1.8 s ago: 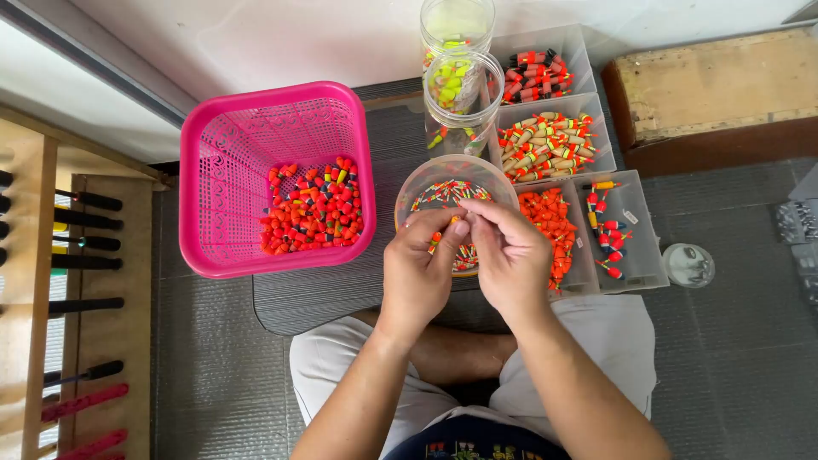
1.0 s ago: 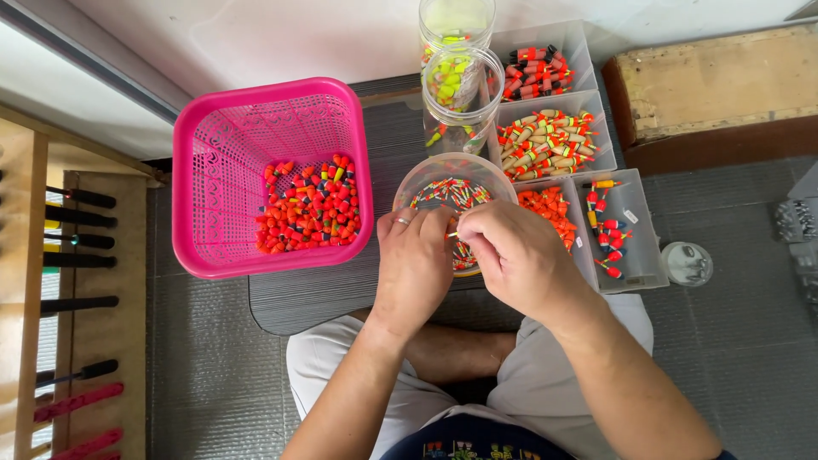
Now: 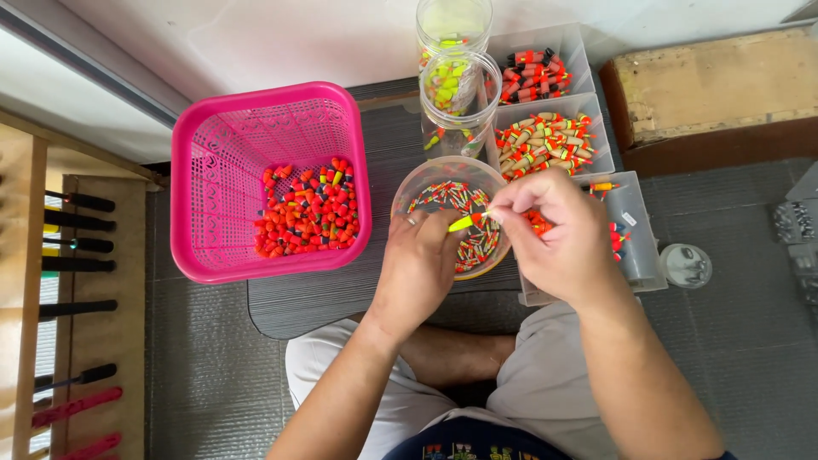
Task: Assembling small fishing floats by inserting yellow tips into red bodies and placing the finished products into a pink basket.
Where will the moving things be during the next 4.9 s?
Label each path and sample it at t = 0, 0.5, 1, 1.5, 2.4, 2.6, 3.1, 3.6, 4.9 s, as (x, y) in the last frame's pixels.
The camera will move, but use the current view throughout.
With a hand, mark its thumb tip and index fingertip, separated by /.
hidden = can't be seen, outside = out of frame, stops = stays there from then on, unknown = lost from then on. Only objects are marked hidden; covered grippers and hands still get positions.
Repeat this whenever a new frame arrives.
yellow and red fishing float: (465, 222) (463, 235) (444, 238) (446, 239) (441, 226) (436, 220) (448, 221) (441, 207) (430, 242)
thin striped float tip: (488, 213) (477, 228) (472, 233) (465, 238) (460, 230) (453, 229) hidden hidden hidden
left hand: (461, 230)/(461, 217) (464, 242)/(464, 225) (440, 239)/(461, 234) (445, 245)/(460, 237) (441, 233)/(448, 229) (432, 227)/(448, 227) (447, 227)/(456, 227) (447, 215)/(457, 225) (432, 248)/(433, 240)
right hand: (497, 205)/(517, 215) (485, 219)/(492, 236) (484, 225)/(504, 245) (475, 230)/(499, 254) (472, 235)/(468, 212) (464, 237)/(458, 218) (468, 224)/(460, 225) (478, 210)/(456, 194) (675, 197)/(656, 162)

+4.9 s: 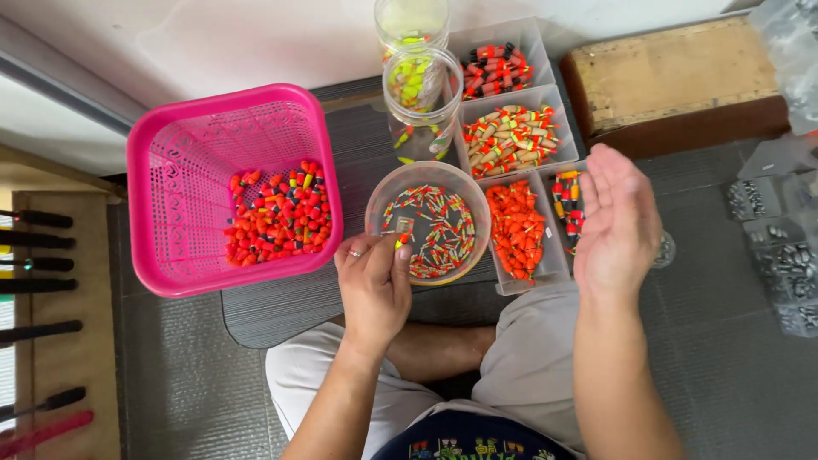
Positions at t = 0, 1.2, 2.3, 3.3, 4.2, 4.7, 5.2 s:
yellow and red fishing float: (403, 240) (390, 246) (398, 239) (398, 243) (409, 247) (417, 252) (387, 239)
left hand: (404, 246)/(405, 238) (394, 247)/(395, 232) (403, 243)/(405, 232) (404, 247)/(404, 236) (415, 254)/(419, 236) (422, 257)/(428, 236) (393, 243)/(409, 230)
right hand: (631, 182)/(612, 150) (422, 232)/(416, 221) (421, 218)/(415, 213) (430, 210)/(411, 199) (431, 240)/(424, 184) (430, 253)/(419, 206) (449, 223)/(431, 209)

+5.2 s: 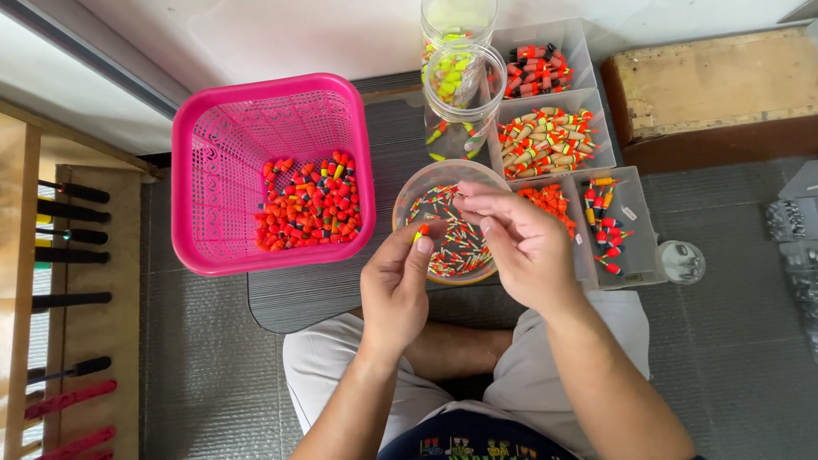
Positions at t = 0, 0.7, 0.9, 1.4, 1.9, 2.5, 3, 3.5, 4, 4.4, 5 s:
yellow and red fishing float: (421, 233) (423, 250) (424, 251) (427, 248) (424, 245) (427, 247) (436, 242) (449, 240) (450, 232) (453, 233) (490, 90)
left hand: (427, 237)/(443, 225) (427, 252)/(430, 239) (428, 255)/(431, 240) (430, 252)/(431, 240) (427, 249)/(432, 237) (428, 251)/(434, 247) (441, 246)/(440, 236) (454, 244)/(452, 236) (461, 237)/(451, 225) (460, 238)/(453, 222) (432, 256)/(425, 231)
right hand: (484, 221)/(467, 205) (465, 201)/(462, 204) (426, 210)/(421, 218) (434, 196)/(423, 182) (442, 230)/(435, 224) (442, 232)/(436, 232) (487, 213)/(466, 184) (464, 231)/(456, 224) (519, 202)/(456, 189) (510, 207)/(459, 188) (496, 90)/(497, 61)

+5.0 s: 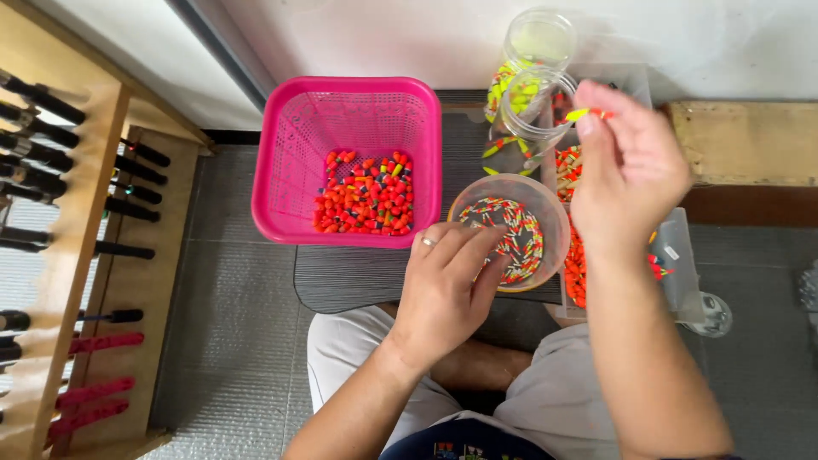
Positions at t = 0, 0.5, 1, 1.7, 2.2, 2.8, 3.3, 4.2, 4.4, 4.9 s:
pink plastic basket: (349, 161) (357, 182) (367, 204) (369, 200) (372, 200) (371, 190) stops
bunch of orange float bodies: hidden hidden hidden hidden hidden hidden hidden (364, 211) (371, 217) (330, 215)
yellow and red float body: hidden hidden hidden (368, 187) (374, 183) (381, 179) (369, 204) hidden hidden hidden
left hand: (505, 255)/(503, 230) (297, 260)/(247, 209) (309, 291)/(270, 252) (312, 290)/(269, 248) (309, 290)/(269, 247) (300, 276)/(265, 224) (344, 242)/(335, 209) (358, 218)/(355, 202) (357, 221)/(360, 212) (328, 220)/(321, 213)
right hand: (591, 115)/(598, 89) (486, 194)/(479, 189) (386, 167)/(389, 171) (369, 196)/(359, 181) (400, 194)/(394, 190) (381, 184)/(378, 181) (363, 217)/(351, 202) (350, 173)/(338, 193) (356, 174)/(344, 185) (374, 175)/(364, 164)

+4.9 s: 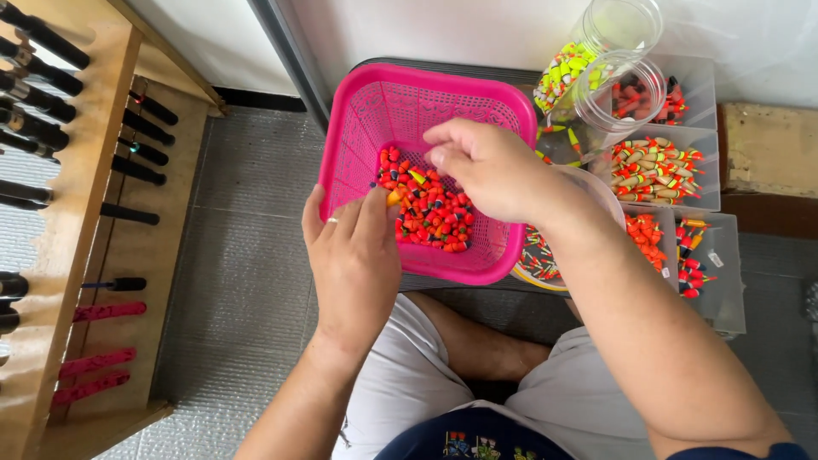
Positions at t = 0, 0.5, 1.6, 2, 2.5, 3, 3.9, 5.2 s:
bunch of orange float bodies: (394, 197) (373, 222) (353, 210) (358, 191) (449, 196) (495, 240) (519, 258) (604, 438)
yellow and red float body: (415, 175) hidden hidden (416, 163) (483, 195) (525, 243) (559, 254) (634, 439)
left hand: (391, 202)/(384, 194) (377, 231)/(363, 208) (359, 218)/(359, 203) (365, 202)/(364, 181) (454, 212)/(452, 184) (492, 250)/(499, 215) (548, 269)/(549, 249) (628, 457)/(627, 423)
right hand: (436, 154)/(421, 141) (403, 173)/(404, 179) (395, 225)/(395, 219) (412, 174)/(403, 176) (467, 202)/(457, 190) (522, 247)/(498, 237) (571, 270)/(572, 246) (636, 456)/(636, 438)

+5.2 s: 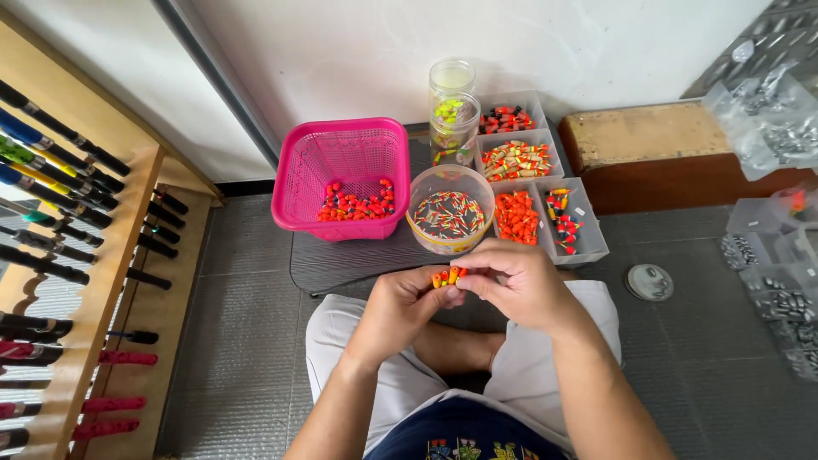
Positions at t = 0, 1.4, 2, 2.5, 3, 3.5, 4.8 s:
bunch of orange float bodies: (445, 277) (432, 231) (431, 221) stops
yellow and red float body: (461, 272) (514, 212) hidden hidden hidden hidden hidden
left hand: (466, 290)/(467, 274) (437, 228)/(441, 219) (437, 219)/(437, 207) stops
right hand: (459, 277)/(453, 263) (485, 207)/(481, 198) (458, 199)/(456, 206) (449, 228)/(454, 229) (457, 205)/(447, 200) (460, 201)/(453, 201) (460, 204)/(455, 201)

